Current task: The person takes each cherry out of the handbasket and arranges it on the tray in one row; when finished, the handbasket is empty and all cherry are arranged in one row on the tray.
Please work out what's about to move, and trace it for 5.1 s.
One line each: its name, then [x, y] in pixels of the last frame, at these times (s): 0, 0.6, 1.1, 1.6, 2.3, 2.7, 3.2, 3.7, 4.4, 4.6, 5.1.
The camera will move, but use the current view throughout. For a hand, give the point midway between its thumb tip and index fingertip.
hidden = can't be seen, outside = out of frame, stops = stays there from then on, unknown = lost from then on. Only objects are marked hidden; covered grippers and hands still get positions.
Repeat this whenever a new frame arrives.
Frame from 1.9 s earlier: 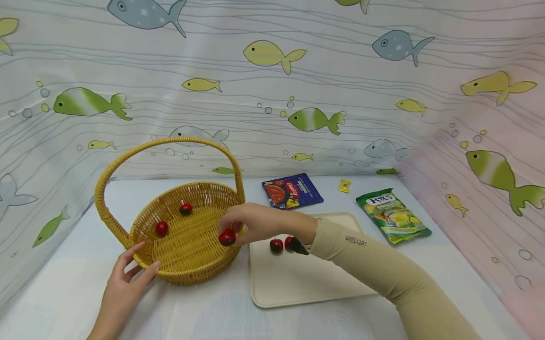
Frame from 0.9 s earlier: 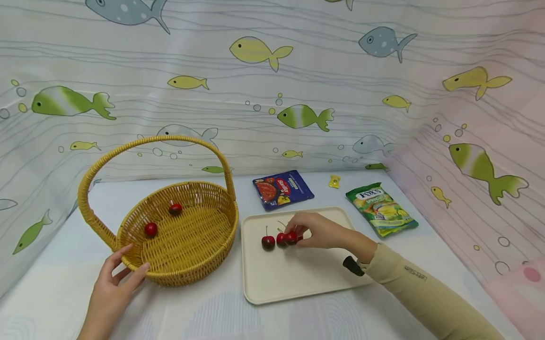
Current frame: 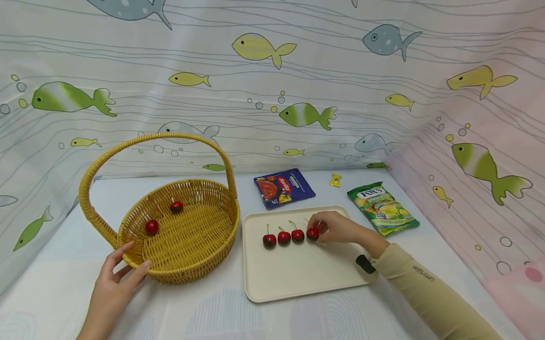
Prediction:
right hand: [309, 238] [307, 236] [308, 228] [293, 224] [268, 222] [252, 220] [228, 219] [199, 221] [171, 223] [167, 219] [152, 227]

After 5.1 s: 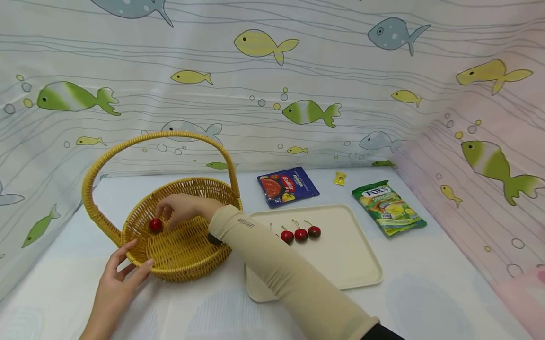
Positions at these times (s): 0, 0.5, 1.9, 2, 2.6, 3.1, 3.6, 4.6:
red cherry: [156, 226] [156, 225] [163, 244] [162, 240] [195, 235] [253, 237] [303, 234] [331, 230]
right hand: [155, 226] [147, 231] [156, 247] [156, 245] [188, 240] [247, 244] [297, 241] [325, 235]

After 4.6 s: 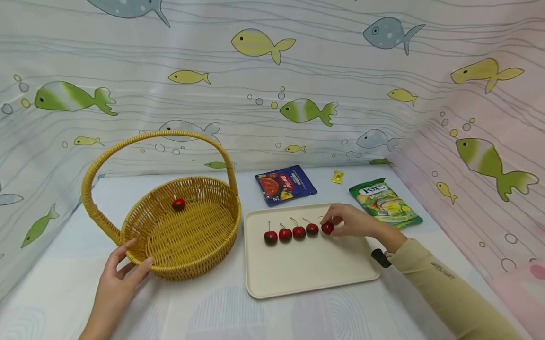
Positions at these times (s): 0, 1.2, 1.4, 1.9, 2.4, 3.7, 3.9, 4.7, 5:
right hand: [322, 232] [319, 222] [313, 221] [292, 218] [268, 216] [196, 217] [186, 214] [169, 208] [167, 211]

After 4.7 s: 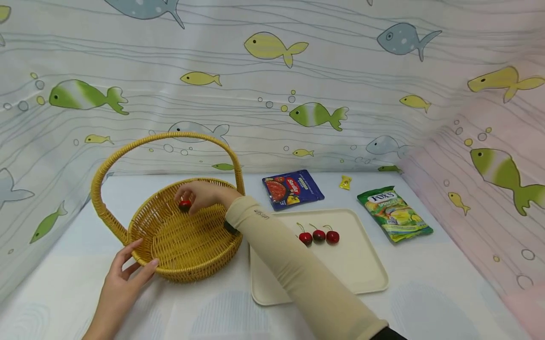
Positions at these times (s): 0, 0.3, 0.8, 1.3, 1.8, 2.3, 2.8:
red cherry: [185, 205] [185, 205] [187, 206] [191, 227] [188, 223] [223, 224] [278, 224]
right hand: [176, 209] [174, 211] [177, 210] [183, 232] [180, 228] [217, 230] [271, 230]

